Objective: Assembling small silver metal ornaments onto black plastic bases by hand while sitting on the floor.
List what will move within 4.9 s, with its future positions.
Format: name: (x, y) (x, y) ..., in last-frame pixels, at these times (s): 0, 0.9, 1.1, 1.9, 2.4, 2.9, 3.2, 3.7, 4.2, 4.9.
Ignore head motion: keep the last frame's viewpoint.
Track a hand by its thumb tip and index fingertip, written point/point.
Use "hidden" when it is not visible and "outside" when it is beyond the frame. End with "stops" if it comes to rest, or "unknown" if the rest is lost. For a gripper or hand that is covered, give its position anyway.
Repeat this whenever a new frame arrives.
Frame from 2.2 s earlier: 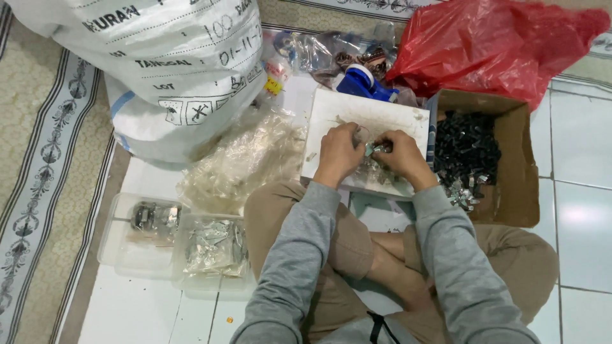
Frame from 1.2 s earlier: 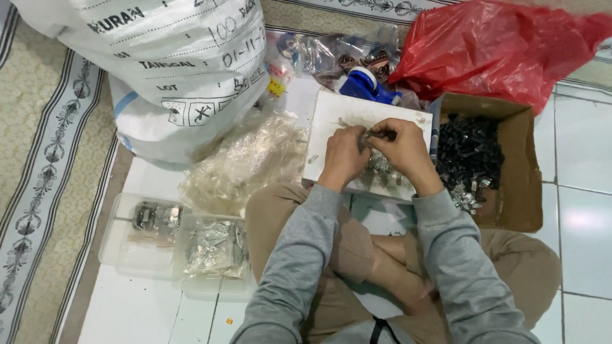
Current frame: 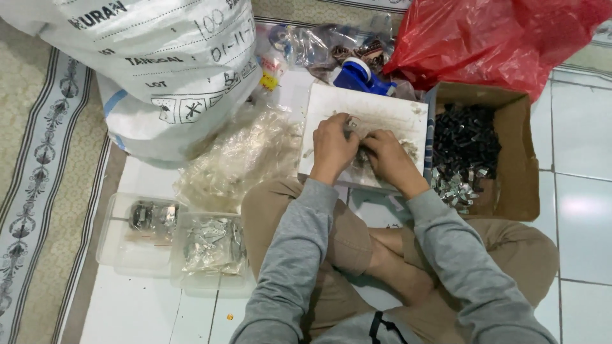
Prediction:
right hand: (368, 153)/(361, 146) (371, 123)/(372, 115) (366, 128)/(365, 120) (373, 127)/(374, 108) (374, 166)/(385, 152) (368, 151)/(380, 143) (361, 144)/(362, 141) (373, 141)/(373, 133) (363, 126)/(364, 120) (372, 153)/(373, 145)

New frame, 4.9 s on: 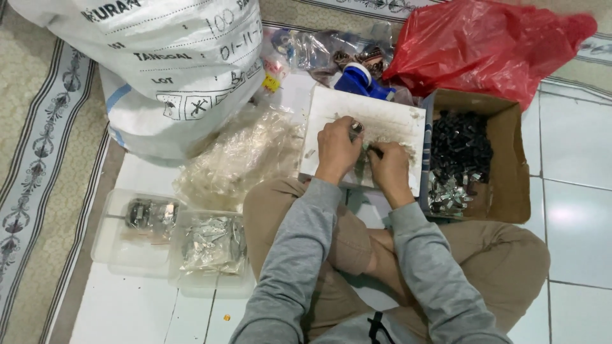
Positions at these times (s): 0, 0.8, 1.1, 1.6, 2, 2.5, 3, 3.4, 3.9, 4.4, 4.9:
clear packet of silver metal pieces: (372, 156) (372, 156) (372, 156) (372, 156) (372, 156) (372, 156) (372, 156) (372, 156) (366, 169) (368, 164) (369, 164)
left hand: (360, 138)/(355, 123) (363, 139)/(355, 122) (357, 133)/(351, 118) (358, 135)/(352, 120) (359, 136)/(353, 121) (362, 139)/(356, 122) (365, 145)/(363, 120) (369, 147)/(368, 144) (363, 167)/(361, 165) (378, 177)/(367, 167) (375, 169)/(380, 160)
right hand: (370, 154)/(371, 147) (377, 122)/(373, 116) (365, 149)/(381, 139) (368, 147)/(369, 145) (373, 145)/(373, 139) (371, 125)/(367, 119) (371, 131)/(369, 122) (390, 130)/(389, 125) (388, 189)/(387, 182) (387, 179)/(388, 168) (381, 180)/(380, 170)

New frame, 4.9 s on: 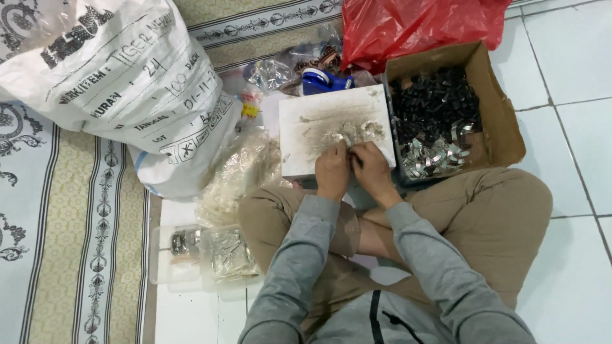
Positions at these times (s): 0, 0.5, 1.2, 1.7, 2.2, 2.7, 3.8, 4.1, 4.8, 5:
clear packet of silver metal pieces: (348, 148) (347, 150) (350, 151) (352, 162) (348, 159) (347, 160) (350, 158) (343, 145) (339, 138) (343, 142)
left hand: (342, 152)/(342, 143) (348, 160)/(330, 132) (343, 143)/(327, 131) (341, 155)/(340, 144) (340, 149)/(341, 145) (335, 149)/(338, 143) (337, 146)/(339, 141) (333, 141)/(336, 136) (320, 122)/(319, 115) (329, 138)/(321, 130)
right hand: (353, 159)/(349, 151) (358, 158)/(356, 146) (357, 156)/(359, 147) (362, 175)/(359, 160) (353, 164)/(350, 162) (354, 158)/(350, 152) (356, 168)/(353, 165) (341, 142)/(339, 140) (330, 114)/(328, 110) (342, 138)/(343, 133)

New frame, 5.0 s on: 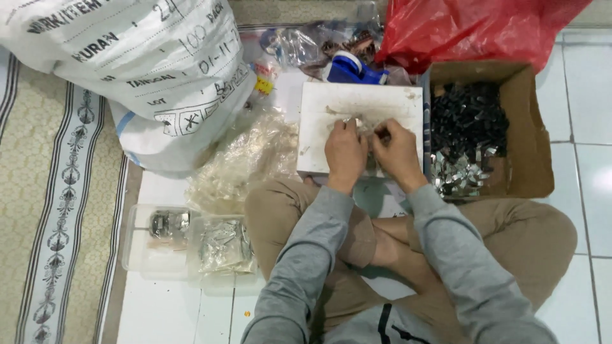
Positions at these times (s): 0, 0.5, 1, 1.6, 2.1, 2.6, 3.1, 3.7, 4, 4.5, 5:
clear packet of silver metal pieces: (369, 141) (354, 148) (354, 144) (280, 147) (144, 222) (160, 217) (175, 222) stops
left hand: (362, 136)/(354, 125) (346, 147)/(345, 151) (342, 141)/(340, 141) (253, 163)/(254, 152) (143, 238)/(138, 230) (162, 218)/(138, 224) (318, 188)/(290, 172) (458, 178)/(464, 169) (451, 169)/(453, 167) (451, 176)/(454, 176) (463, 169)/(464, 169)
right hand: (375, 138)/(377, 133) (351, 170)/(352, 162) (362, 146)/(366, 123) (285, 137)/(288, 135) (147, 217)/(138, 206) (175, 214)/(164, 205) (342, 214)/(333, 194) (475, 185)/(475, 173) (474, 181)/(473, 168) (463, 184)/(458, 176) (461, 178)/(458, 177)

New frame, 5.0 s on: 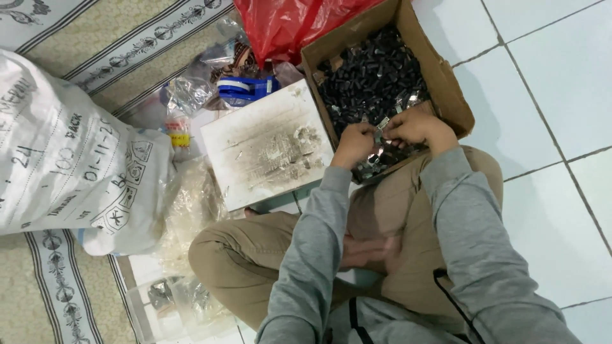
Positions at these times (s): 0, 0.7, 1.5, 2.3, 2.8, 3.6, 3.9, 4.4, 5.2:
small silver metal clips: (379, 132) (374, 125) (268, 143) (270, 148) stops
small bunch of silver metal ornaments: hidden hidden hidden hidden hidden (377, 131) (378, 130) (364, 121) (374, 131)
left hand: (371, 137)/(378, 133) (371, 129)/(370, 122) (257, 158)/(252, 150) (361, 135)/(361, 135) (362, 136)/(363, 139) (370, 125)/(378, 124) (375, 129)/(376, 125) (365, 123)/(369, 132) (368, 138)/(370, 135)
right hand: (386, 137)/(387, 134) (387, 125)/(380, 115) (263, 146)/(254, 139) (395, 138)/(388, 127) (392, 137)/(381, 123) (381, 135)/(385, 129) (385, 133)/(385, 128) (396, 135)/(392, 126) (388, 138)/(380, 127)

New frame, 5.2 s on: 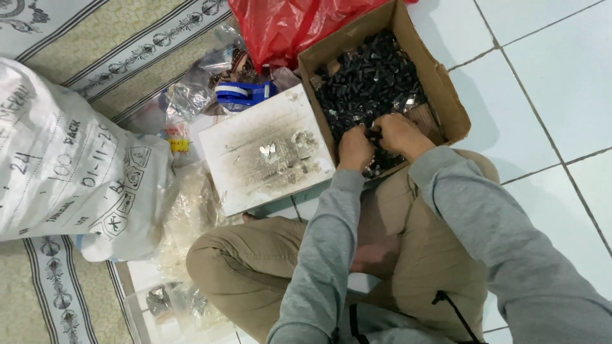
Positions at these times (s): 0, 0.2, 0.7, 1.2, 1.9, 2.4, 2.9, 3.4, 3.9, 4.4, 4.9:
small bunch of silver metal ornaments: (369, 134) (369, 134) (376, 136) (376, 128) (379, 128) (378, 129) (368, 130) (374, 126) (370, 134) (356, 131) (266, 144)
left hand: (363, 141)/(365, 138) (368, 142)/(368, 141) (374, 134)/(375, 137) (371, 126)/(374, 126) (376, 136)/(374, 127) (373, 132)/(374, 128) (370, 134)/(365, 130) (370, 129)/(372, 129) (366, 127)/(374, 130) (363, 133)/(364, 131) (266, 150)/(265, 144)
right hand: (384, 141)/(376, 129) (379, 141)/(375, 135) (383, 127)/(380, 128) (383, 129)/(382, 122) (385, 122)/(382, 117) (385, 122)/(381, 119) (385, 117)/(382, 115) (389, 120)/(380, 117) (384, 120)/(381, 121) (362, 128)/(363, 130) (271, 143)/(269, 139)

